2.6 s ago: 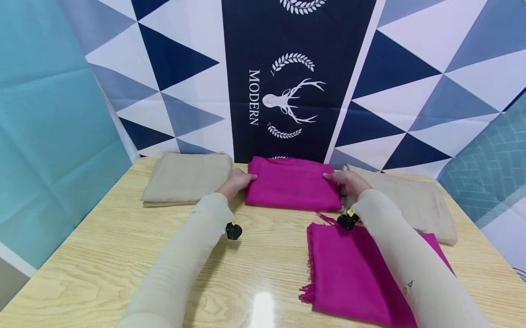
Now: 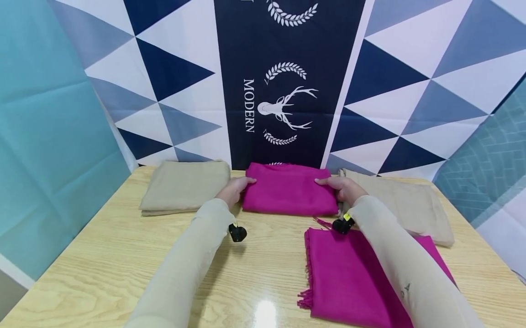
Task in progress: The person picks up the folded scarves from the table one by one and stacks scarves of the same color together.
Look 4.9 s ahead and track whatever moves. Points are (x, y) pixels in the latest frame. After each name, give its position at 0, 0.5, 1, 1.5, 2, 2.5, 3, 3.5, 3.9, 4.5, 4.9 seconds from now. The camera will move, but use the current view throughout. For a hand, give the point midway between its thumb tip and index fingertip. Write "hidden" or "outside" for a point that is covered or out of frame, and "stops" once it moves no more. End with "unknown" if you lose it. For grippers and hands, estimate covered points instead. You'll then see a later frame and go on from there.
folded magenta scarf: (289, 189) (289, 189) (290, 189) (290, 190) (290, 189) (288, 190) (286, 192) (287, 192) (287, 194) (288, 198) (289, 200)
right hand: (326, 183) (325, 183) (325, 183) (327, 183) (329, 182) (330, 182) (328, 182) (328, 182) (340, 179) (333, 186) (334, 188)

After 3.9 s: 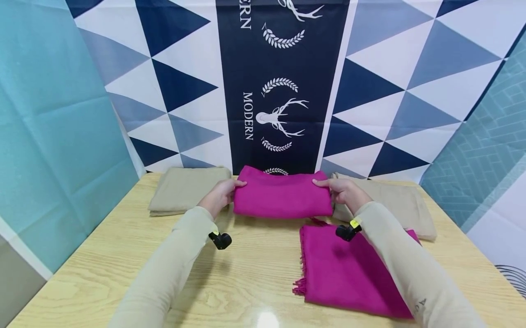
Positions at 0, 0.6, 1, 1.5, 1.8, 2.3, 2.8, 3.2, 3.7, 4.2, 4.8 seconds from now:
folded magenta scarf: (283, 194) (283, 197) (285, 198) (286, 200) (288, 200) (291, 201) (296, 202) (298, 203) (301, 205) (302, 205) (306, 208)
left hand: (255, 184) (255, 186) (255, 187) (255, 189) (257, 188) (260, 189) (263, 189) (265, 190) (268, 191) stops
right hand: (330, 179) (324, 186) (325, 187) (326, 188) (328, 188) (332, 188) (337, 189) (341, 190) (344, 192) (345, 193) (350, 195)

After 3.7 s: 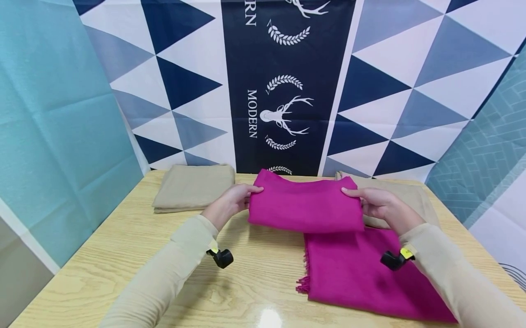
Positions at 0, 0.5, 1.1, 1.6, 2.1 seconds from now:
folded magenta scarf: (306, 203) (307, 204) (310, 207) (314, 207) (318, 208)
left hand: (272, 190) (273, 191) (275, 192) (278, 193) (282, 194)
right hand: (349, 191) (350, 192) (355, 194) (359, 195) (363, 196)

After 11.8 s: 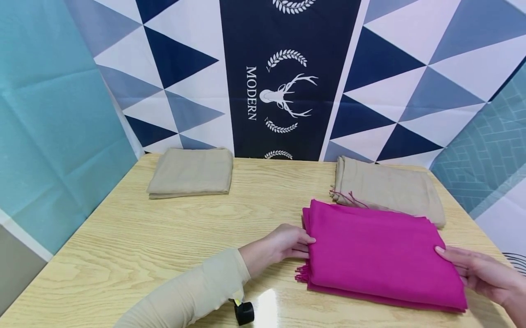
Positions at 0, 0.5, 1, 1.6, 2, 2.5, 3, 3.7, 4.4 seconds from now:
folded beige scarf with fringe: (385, 190) (385, 190) (385, 190) (385, 190) (385, 190) (385, 190) (385, 190) (381, 187) (358, 183)
left hand: (325, 240) (319, 241) (305, 235) (309, 235) (314, 238) (321, 247) (322, 249) stops

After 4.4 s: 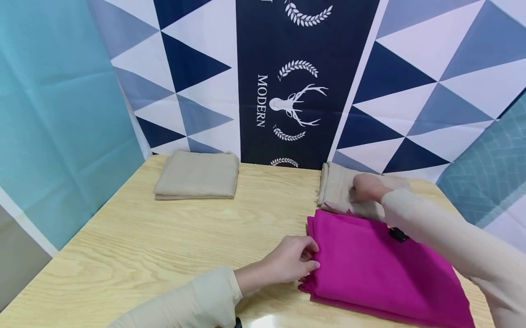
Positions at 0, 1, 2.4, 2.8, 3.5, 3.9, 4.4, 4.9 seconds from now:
folded beige scarf with fringe: (365, 192) (337, 188) (310, 184) stops
left hand: (327, 260) (328, 260) (318, 248) (308, 213) (281, 179) (272, 176) (270, 173) (268, 167)
right hand: (363, 197) (335, 192) (310, 188) (310, 188) (328, 180) (344, 176) (359, 177) (360, 185)

